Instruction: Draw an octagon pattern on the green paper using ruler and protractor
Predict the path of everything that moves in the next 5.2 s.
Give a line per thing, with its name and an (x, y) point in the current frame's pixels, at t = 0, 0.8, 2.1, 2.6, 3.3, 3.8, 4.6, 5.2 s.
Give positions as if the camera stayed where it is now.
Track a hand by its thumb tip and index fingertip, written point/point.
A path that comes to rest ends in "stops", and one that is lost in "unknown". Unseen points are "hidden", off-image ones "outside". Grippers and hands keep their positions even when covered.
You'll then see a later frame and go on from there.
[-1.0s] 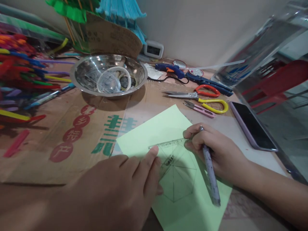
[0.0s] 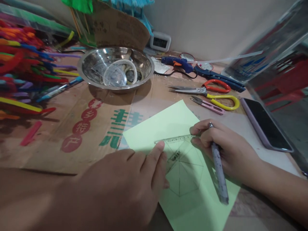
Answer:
clear triangular ruler: (172, 150) (172, 149) (172, 148) (172, 152) (172, 152) (171, 152) (170, 151) (169, 161)
purple patterned pencil: (218, 167) (218, 166) (224, 166) (219, 116) (218, 117) (224, 121) (228, 112) (215, 97)
left hand: (147, 174)/(164, 153) (150, 174)/(165, 153) (150, 175)/(165, 155) (147, 174)/(162, 155) (152, 175)/(166, 151) (149, 174)/(163, 152) (144, 175)/(165, 155) (151, 185)/(162, 167)
right hand: (197, 139)/(207, 149) (197, 140)/(208, 149) (197, 145)/(205, 144) (160, 127)/(178, 129) (161, 129)/(178, 133) (168, 129)/(184, 133) (179, 128)/(194, 130) (175, 117)/(191, 116)

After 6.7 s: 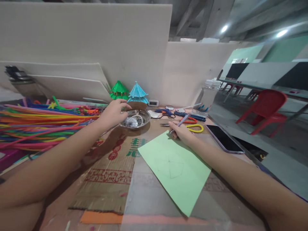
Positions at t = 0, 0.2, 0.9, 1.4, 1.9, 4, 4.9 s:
green paper sheet: (174, 166) (174, 166) (174, 166) (174, 166) (175, 167) (165, 106) (167, 156)
purple patterned pencil: (180, 123) (180, 123) (178, 121) (179, 122) (175, 123) hidden (172, 131)
brown cardboard piece: (137, 106) (138, 105) (136, 118) (132, 116) (128, 119) stops
scissors with red and yellow handles: (190, 125) (190, 125) (190, 125) (190, 125) (190, 125) (213, 103) (188, 126)
left hand: (132, 112)/(131, 106) (135, 109)/(133, 103) (139, 129)/(138, 123) (142, 131)/(140, 127) (156, 151)/(157, 141) unknown
right hand: (165, 123)/(164, 123) (165, 124)/(164, 123) (165, 123)/(164, 124) (163, 124)/(162, 125) (173, 129)/(175, 128) (195, 101)/(192, 100) (184, 127)/(183, 123)

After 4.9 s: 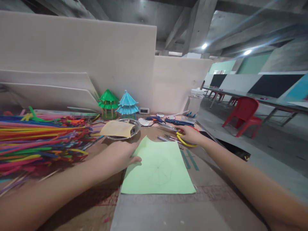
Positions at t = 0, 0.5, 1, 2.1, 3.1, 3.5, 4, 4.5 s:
brown cardboard piece: (117, 129) (125, 129) (121, 128) hidden (125, 121) (123, 124) (123, 125) (117, 126)
left hand: (138, 155)/(137, 147) (121, 137)/(121, 130) (111, 129)/(109, 124) unknown
right hand: (175, 134)/(174, 130) (176, 134)/(177, 131) (180, 131)/(183, 132) (180, 133)/(181, 132) (178, 132)/(183, 133) (179, 132)/(183, 133) (178, 132)/(182, 134) (182, 139)/(178, 135)

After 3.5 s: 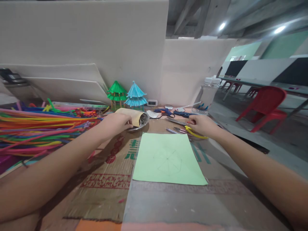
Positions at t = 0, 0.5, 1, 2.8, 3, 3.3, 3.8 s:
green paper sheet: (167, 158) (167, 158) hidden (166, 118) (170, 131) (172, 158) (171, 165)
scissors with red and yellow handles: (186, 126) (186, 126) (189, 127) (217, 102) (213, 107) (190, 123) (193, 128)
right hand: (189, 125)/(194, 125) (188, 125)/(192, 126) (192, 132)/(188, 128) (196, 113)/(202, 102) (195, 120)/(196, 109) (184, 131)/(183, 126) (195, 130)/(188, 123)

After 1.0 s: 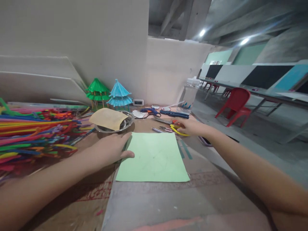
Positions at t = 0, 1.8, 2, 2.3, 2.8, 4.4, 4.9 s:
green paper sheet: hidden (147, 118) (151, 131) (156, 157) (154, 165) stops
brown cardboard piece: (109, 119) hidden hidden (115, 118) hidden (106, 113) (106, 113)
scissors with red and yellow handles: (172, 125) (192, 103) (188, 107) (173, 122) (178, 126) (178, 128) (178, 128)
blue and clear pen: hidden hidden hidden hidden hidden (89, 133) (130, 129)
right hand: (176, 130)/(173, 126) (178, 111)/(183, 101) (177, 119)/(178, 108) (168, 130)/(168, 125) (179, 128)/(173, 121) (164, 136)/(162, 135) (149, 142)/(143, 138)

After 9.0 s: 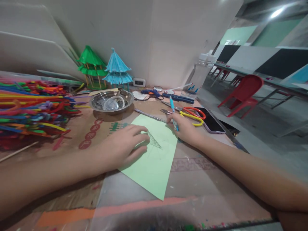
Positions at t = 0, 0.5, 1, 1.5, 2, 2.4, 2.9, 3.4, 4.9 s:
clear triangular ruler: (151, 139) (150, 144) (149, 146) (151, 147) (152, 150) (150, 142) stops
blue and clear pen: (174, 113) (173, 114) (183, 117) (171, 120) (168, 121) (168, 122) (169, 122) (168, 122) (171, 119)
left hand: (144, 143)/(146, 142) (146, 148)/(143, 145) (149, 145)/(147, 138) (146, 152)/(150, 148) (136, 158)/(151, 150) (141, 155)/(155, 155) (154, 149)/(152, 154) (144, 156)/(156, 153) (144, 156)/(157, 154)
right hand: (169, 126)/(168, 125) (171, 128)/(166, 125) (177, 111)/(164, 114) (156, 113)/(152, 118) (153, 114)/(151, 119) (153, 117)/(150, 121) (153, 117)/(150, 120) (152, 116)/(150, 120) (156, 110)/(153, 114)

